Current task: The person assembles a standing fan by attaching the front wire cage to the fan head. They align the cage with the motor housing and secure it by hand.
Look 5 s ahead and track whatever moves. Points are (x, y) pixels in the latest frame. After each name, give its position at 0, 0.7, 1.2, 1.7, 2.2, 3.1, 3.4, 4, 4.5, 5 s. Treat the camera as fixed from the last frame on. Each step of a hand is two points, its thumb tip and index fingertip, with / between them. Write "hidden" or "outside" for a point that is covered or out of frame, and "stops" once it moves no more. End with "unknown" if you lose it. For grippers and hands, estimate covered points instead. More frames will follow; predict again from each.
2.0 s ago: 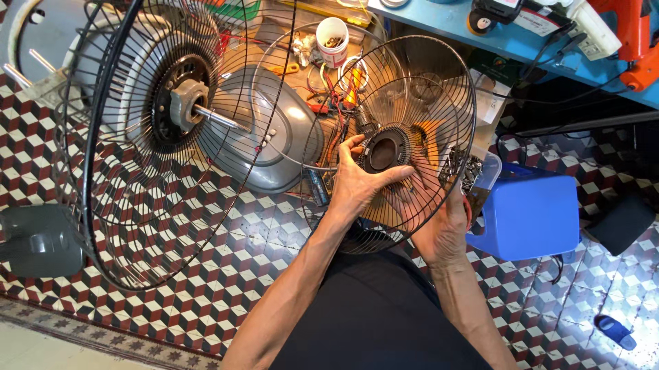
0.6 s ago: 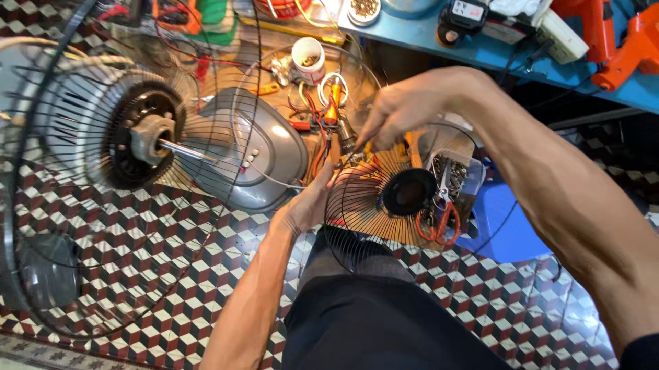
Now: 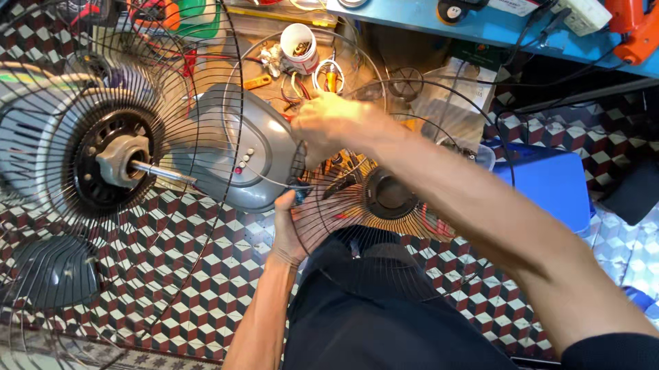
black wire front fan cage with round logo hub: (391, 190) (362, 167) (358, 163) (326, 177) (303, 187) (332, 142) (340, 116) (343, 118) (346, 121) (350, 121)
thin metal pick tool: hidden hidden hidden hidden (441, 166) (398, 126) (379, 108) (337, 136) (337, 139) (342, 140)
left hand: (289, 188)/(341, 173) (246, 180)/(306, 159) (243, 177)/(304, 157) (224, 194)/(278, 173) (199, 216)/(254, 196) (233, 164)/(281, 139) (227, 137)/(286, 109) (233, 137)/(292, 117) (236, 142)/(292, 121) (238, 142)/(296, 119)
right hand: (308, 154)/(289, 131) (342, 200)/(344, 179) (337, 201)/(336, 173) (472, 159)/(469, 145) (446, 176)/(449, 170) (468, 171)/(460, 155) (392, 127)/(387, 108) (353, 146)/(345, 138) (349, 147)/(342, 137) (349, 145)/(358, 143)

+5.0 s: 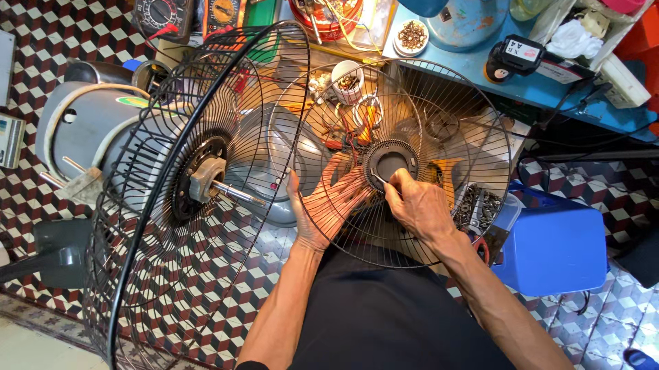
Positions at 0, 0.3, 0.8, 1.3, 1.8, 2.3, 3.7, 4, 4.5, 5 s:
black wire front fan cage with round logo hub: (392, 165) (397, 167) (398, 176) (402, 175) (393, 176) (390, 179) (397, 184) (403, 182) (385, 199) (419, 189)
thin metal pick tool: (380, 180) (381, 180) (382, 187) (384, 186) (431, 171) (414, 181) (425, 167) (415, 175) (474, 215) hidden
left hand: (288, 173)/(340, 155) (290, 173)/(344, 157) (291, 178)/(345, 163) (289, 178)/(351, 161) (289, 176)/(346, 162) (289, 183)/(343, 167) (357, 213)/(359, 174) (356, 210)/(352, 175) (317, 213)/(338, 185) (310, 256)/(344, 204)
right hand: (386, 185)/(395, 184) (388, 185)/(398, 185) (387, 192)/(400, 192) (387, 193)/(404, 197) (438, 177)/(437, 172) (420, 190)/(420, 175) (415, 178)/(418, 181) (415, 174)/(420, 172) (485, 207)/(499, 196) (558, 158)/(492, 169)

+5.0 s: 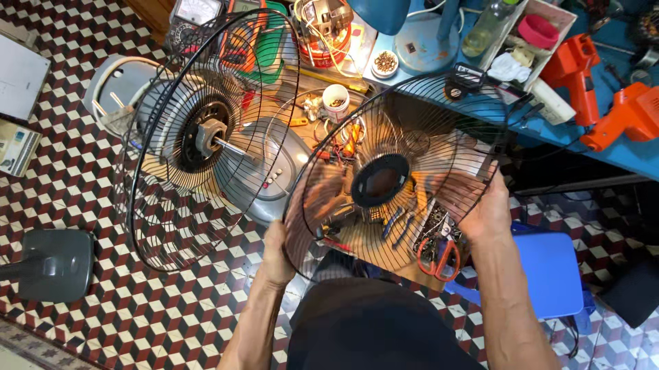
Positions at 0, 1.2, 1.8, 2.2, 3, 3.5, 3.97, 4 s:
black wire front fan cage with round logo hub: (383, 180) (359, 184) (360, 193) (376, 166) (374, 180) (372, 179) (383, 171) (383, 169)
left hand: (281, 215)/(318, 187) (281, 178)/(292, 187) (305, 169)/(288, 166) (377, 141)/(335, 113) (412, 118)/(401, 98) (320, 130)/(325, 141) (296, 155)/(312, 161) (296, 157)/(314, 161)
right hand: (502, 163)/(450, 175) (414, 157)/(415, 155) (453, 179)/(434, 172) (450, 186)/(433, 179) (455, 177)/(433, 170) (468, 180)/(448, 173) (449, 148)/(432, 158) (448, 147)/(431, 157)

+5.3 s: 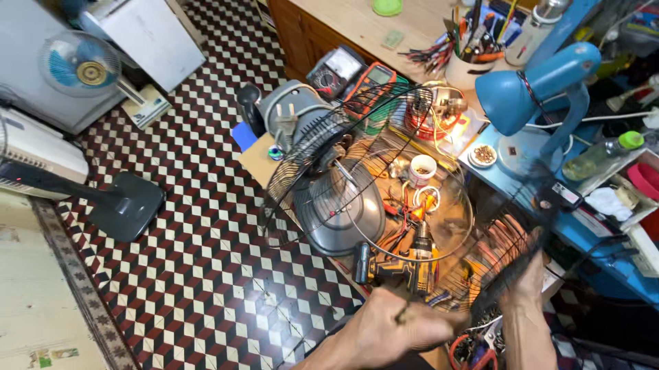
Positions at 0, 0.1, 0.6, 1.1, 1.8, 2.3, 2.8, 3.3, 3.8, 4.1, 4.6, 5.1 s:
black wire front fan cage with round logo hub: (505, 272) (486, 289) (478, 331) (489, 362) outside outside (558, 317) (536, 307) (455, 308) (440, 333) (439, 342) (434, 332)
gray plastic rim ring: (409, 203) (409, 203) (409, 203) (409, 203) (407, 209) (442, 238) (447, 293) (416, 341) (461, 334) (447, 334) (443, 328) (436, 338)
left hand: (437, 332)/(449, 323) (422, 357)/(434, 343) outside/(386, 353) (382, 253)/(400, 259) (360, 226)/(363, 228) (393, 257)/(391, 246) (438, 304)/(440, 285) (345, 265)/(369, 260) (359, 251)/(390, 250) (352, 249)/(365, 246) (355, 242)/(363, 239) (365, 252)/(366, 268)
right hand: (541, 226)/(505, 212) (526, 214)/(487, 205) (600, 277)/(555, 261) outside outside outside outside outside (592, 281)/(577, 292) (575, 288)/(554, 285) (550, 285)/(534, 282) (526, 289)/(520, 303)

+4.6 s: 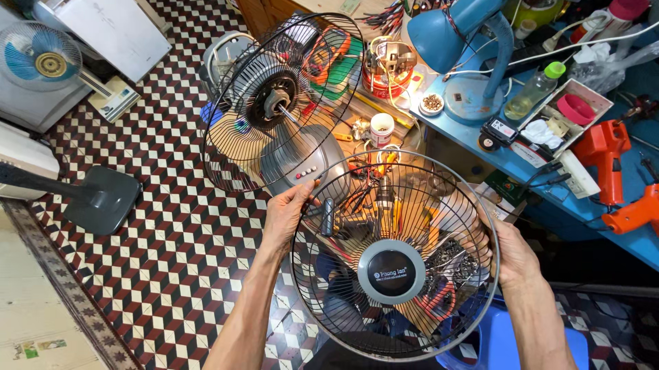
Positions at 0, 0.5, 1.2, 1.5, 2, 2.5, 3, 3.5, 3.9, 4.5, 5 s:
black wire front fan cage with round logo hub: (391, 268) (392, 267) (398, 270) (408, 269) (410, 243) (411, 240) (414, 238) stops
gray plastic rim ring: (394, 256) (393, 271) (402, 276) (408, 268) (413, 249) (409, 241) (411, 235) (422, 198) (428, 207) (422, 226) (415, 240)
left hand: (308, 184)/(319, 184) (325, 200)/(328, 216) (336, 209)/(341, 218) (331, 222)/(339, 222) (336, 233)/(343, 226) (345, 224)/(344, 212) (346, 230)/(345, 223) (328, 226)/(325, 221) (326, 220)/(323, 212) (345, 244)/(340, 234) (349, 254)/(342, 239)
right hand: (486, 209)/(474, 210) (473, 222)/(469, 235) (482, 243)/(473, 243) (495, 245)/(490, 245) (490, 228)/(485, 231) (483, 236)/(478, 233) (478, 233)/(481, 233) (497, 240)/(496, 230) (515, 256)/(515, 241) (498, 262)/(507, 249) (486, 245)/(484, 248)

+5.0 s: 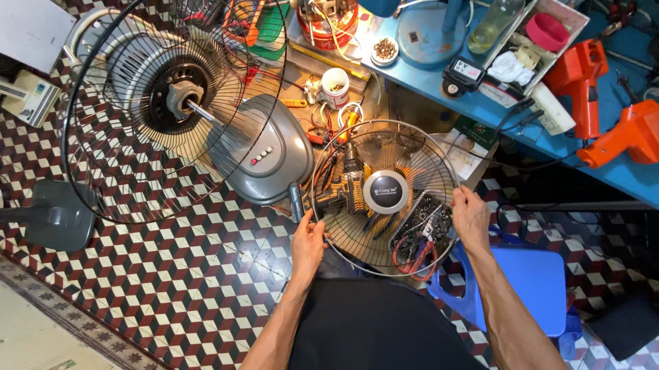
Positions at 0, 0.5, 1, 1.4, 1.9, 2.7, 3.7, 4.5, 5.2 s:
black wire front fan cage with round logo hub: (386, 192) (386, 192) (386, 192) (386, 192) (386, 192) (386, 194) (386, 196) (383, 203) (376, 216)
left hand: (322, 223)/(313, 209) (319, 225)/(311, 213) (320, 222)/(313, 211) (324, 229)/(315, 216) (326, 230)/(316, 217) (332, 225)/(330, 223) (336, 236)/(326, 224) (322, 252)/(318, 238) (289, 167)/(286, 152)
right hand: (456, 188)/(456, 190) (453, 191)/(457, 188) (454, 186)/(457, 183) (455, 187)/(458, 182) (455, 192)/(456, 185) (448, 184)/(450, 178) (449, 186)/(447, 178) (476, 176)/(464, 175) (464, 187)/(450, 187)

